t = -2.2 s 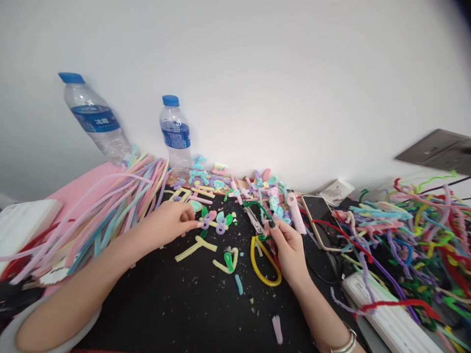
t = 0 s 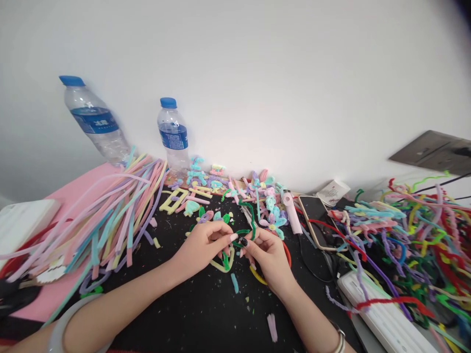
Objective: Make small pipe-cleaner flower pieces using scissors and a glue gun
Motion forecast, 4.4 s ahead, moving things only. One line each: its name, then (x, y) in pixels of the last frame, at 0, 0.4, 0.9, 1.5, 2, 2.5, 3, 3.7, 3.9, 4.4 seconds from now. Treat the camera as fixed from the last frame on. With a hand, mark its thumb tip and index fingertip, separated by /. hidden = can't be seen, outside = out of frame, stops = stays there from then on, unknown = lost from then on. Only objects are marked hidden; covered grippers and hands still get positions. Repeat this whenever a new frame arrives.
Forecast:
dark green pipe cleaner: (252, 222) (246, 226) (248, 225) (255, 226) (260, 228) (260, 225) (261, 226) (261, 231) (260, 235) (263, 235)
left hand: (237, 235)/(234, 243) (235, 238)/(234, 245) (230, 254)/(220, 262) (236, 258)/(234, 264) (238, 249)/(239, 245) (235, 248)/(240, 242) (236, 245)/(242, 241) (237, 240)/(232, 249) (237, 242)/(231, 250) (235, 237)/(232, 261)
right hand: (242, 238)/(246, 246) (238, 243)/(244, 253) (237, 248)/(240, 253) (240, 243)/(248, 253) (246, 239)/(251, 245) (242, 240)/(245, 241) (242, 239)/(241, 245) (239, 245)/(237, 255) (239, 245)/(238, 259) (242, 245)/(240, 258)

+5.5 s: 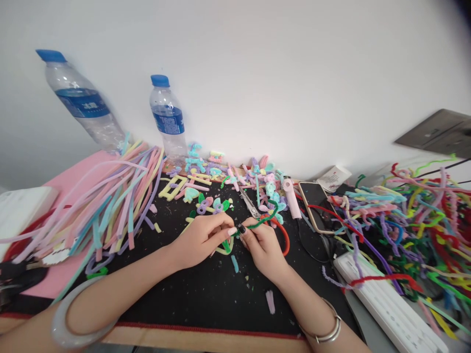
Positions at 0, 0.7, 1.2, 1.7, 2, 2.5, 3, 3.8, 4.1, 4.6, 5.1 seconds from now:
dark green pipe cleaner: (263, 222) (262, 221) (254, 219) (247, 231) (245, 229) (244, 227) (241, 230) (237, 234) (240, 230) (247, 206) (236, 190)
left hand: (234, 229)/(232, 238) (232, 234)/(234, 241) (235, 238)/(235, 247) (237, 241)/(231, 249) (238, 248)/(231, 254) (237, 232)/(230, 241) (236, 236)/(227, 245) (235, 237)/(230, 242) (233, 229)/(235, 232) (230, 217)/(231, 230) (217, 201)/(219, 214)
right hand: (241, 228)/(244, 242) (239, 229)/(242, 246) (244, 226)/(247, 246) (238, 239)/(236, 243) (237, 238)/(243, 254) (249, 228)/(239, 225) (240, 229)/(238, 235) (244, 226)/(246, 238) (246, 222)/(248, 236) (266, 216)/(265, 218) (275, 239)/(273, 234)

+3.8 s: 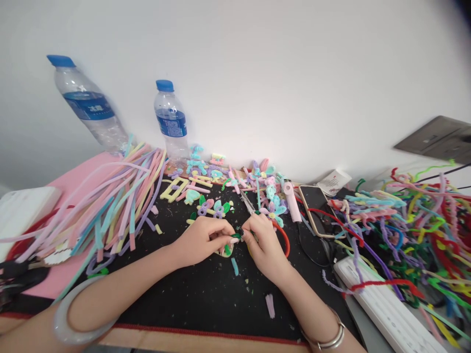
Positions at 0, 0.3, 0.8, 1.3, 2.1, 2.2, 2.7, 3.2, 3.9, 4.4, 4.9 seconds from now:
dark green pipe cleaner: (238, 236) (241, 232) (247, 209) (237, 193) (237, 190) (238, 191) (243, 196) stops
scissors with red and yellow handles: (255, 215) (255, 215) (255, 215) (262, 223) (252, 240) (251, 240) stops
small dark green pipe-cleaner leaf: hidden hidden hidden hidden hidden hidden hidden (226, 210) (187, 224) (188, 225) (186, 222)
left hand: (236, 239)/(231, 244) (234, 231)/(235, 235) (230, 219)/(231, 232) (218, 203)/(220, 217) (216, 203)/(217, 218) (218, 205)/(219, 221) (221, 209)/(221, 227) (222, 211)/(221, 226) (187, 221)/(175, 232) (185, 220)/(175, 231) (186, 217)/(173, 231)
right hand: (244, 229)/(246, 241) (247, 225)/(248, 238) (267, 219)/(265, 221) (275, 242)/(273, 237) (255, 253)/(260, 252) (253, 252)/(259, 251) (249, 249)/(260, 252) (260, 250)/(266, 244) (260, 236)/(263, 242) (256, 235)/(259, 243) (235, 229)/(234, 234)

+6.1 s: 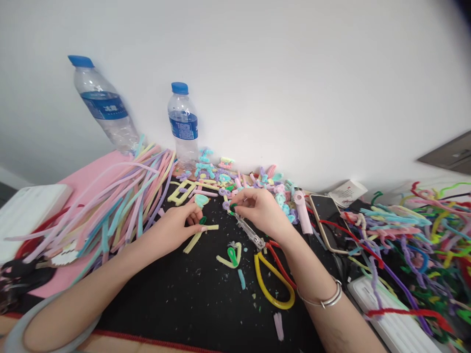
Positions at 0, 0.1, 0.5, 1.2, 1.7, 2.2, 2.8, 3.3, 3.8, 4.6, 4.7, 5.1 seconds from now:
yellow T-shaped pipe-cleaner piece: (201, 230) (203, 229) (210, 229) (221, 244) (222, 245) (222, 246) (221, 245) (222, 244) (219, 236) (223, 232) stops
pink glue gun: (302, 210) (302, 210) (302, 210) (302, 210) (302, 210) (302, 210) (302, 210) (302, 210) (302, 210) (306, 202) (312, 201) (326, 199)
small dark green pipe-cleaner leaf: (202, 221) (204, 218) (214, 218) (226, 236) stops
left hand: (207, 226)/(200, 223) (209, 225)/(202, 221) (214, 225)/(212, 220) (223, 242)/(223, 227) (225, 245)/(220, 241) (225, 241)/(216, 244) (225, 241)/(214, 245) (224, 240)/(213, 243) (218, 232)/(217, 231) (210, 235)/(221, 237) stops
right hand: (238, 209)/(233, 208) (241, 206)/(236, 205) (239, 210)/(233, 213) (232, 225)/(228, 234) (232, 229)/(231, 238) (225, 223)/(230, 233) (226, 223)/(231, 233) (223, 226)/(227, 233) (233, 227)/(240, 232) (300, 206)/(302, 209) (304, 208)/(305, 212) (304, 209)/(304, 207)

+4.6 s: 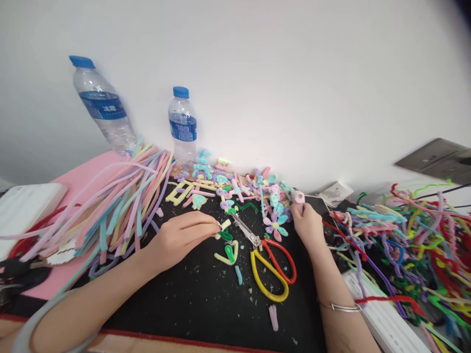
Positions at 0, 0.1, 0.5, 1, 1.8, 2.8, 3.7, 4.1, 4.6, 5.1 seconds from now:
yellow T-shaped pipe-cleaner piece: (222, 228) (222, 227) (221, 226) (220, 224) (220, 225) (219, 224) (213, 214) (213, 215) (215, 217) (218, 229)
pink glue gun: (298, 202) (304, 200) (315, 197) (259, 228) (260, 227) (265, 227) (285, 200) (295, 206) stops
small dark green pipe-cleaner leaf: (227, 236) (227, 235) (226, 234) (225, 231) (225, 230) (224, 229) (221, 223) (221, 224) (220, 225) (224, 234)
left hand: (209, 232)/(220, 233) (209, 233)/(220, 233) (209, 232)/(218, 232) (209, 228)/(217, 230) (209, 229)/(217, 230) (207, 228)/(215, 230) (202, 217)/(208, 221) (202, 218)/(207, 222) (204, 220)/(210, 224) (211, 229)/(214, 231)
right hand: (293, 206)/(295, 208) (297, 207)/(297, 211) (296, 207)/(296, 206) (258, 241)/(248, 227) (259, 239)/(250, 229) (262, 237)/(259, 234) (288, 213)/(289, 199) (253, 215)/(250, 217) (237, 221)/(235, 220) (240, 217)/(235, 217)

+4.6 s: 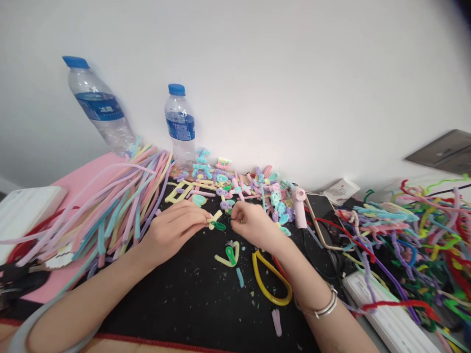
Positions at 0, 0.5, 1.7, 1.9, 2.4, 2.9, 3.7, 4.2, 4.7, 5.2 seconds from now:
yellow T-shaped pipe-cleaner piece: (214, 219) (218, 231) (209, 229) (209, 229) (222, 241) (215, 219) (220, 228) (219, 228) (235, 210) (236, 231)
small dark green pipe-cleaner leaf: (219, 227) (224, 236) (222, 233) (223, 233) (224, 235) (213, 209) (217, 216) (215, 216) (235, 197) (230, 220)
left hand: (203, 222)/(209, 226) (211, 231)/(213, 233) (213, 230)/(210, 227) (214, 231)/(211, 226) (222, 241)/(217, 228) (214, 219)/(209, 208) (215, 220)/(212, 222) (216, 221)/(212, 225) (205, 203)/(206, 202) (226, 205)/(219, 192)
right hand: (238, 222)/(235, 221) (240, 218)/(235, 218) (227, 226)/(223, 232) (226, 226)/(222, 233) (224, 227)/(218, 231) (227, 225)/(226, 219) (235, 223)/(237, 232) (235, 222)/(234, 231) (249, 206)/(254, 212) (249, 220)/(251, 226)

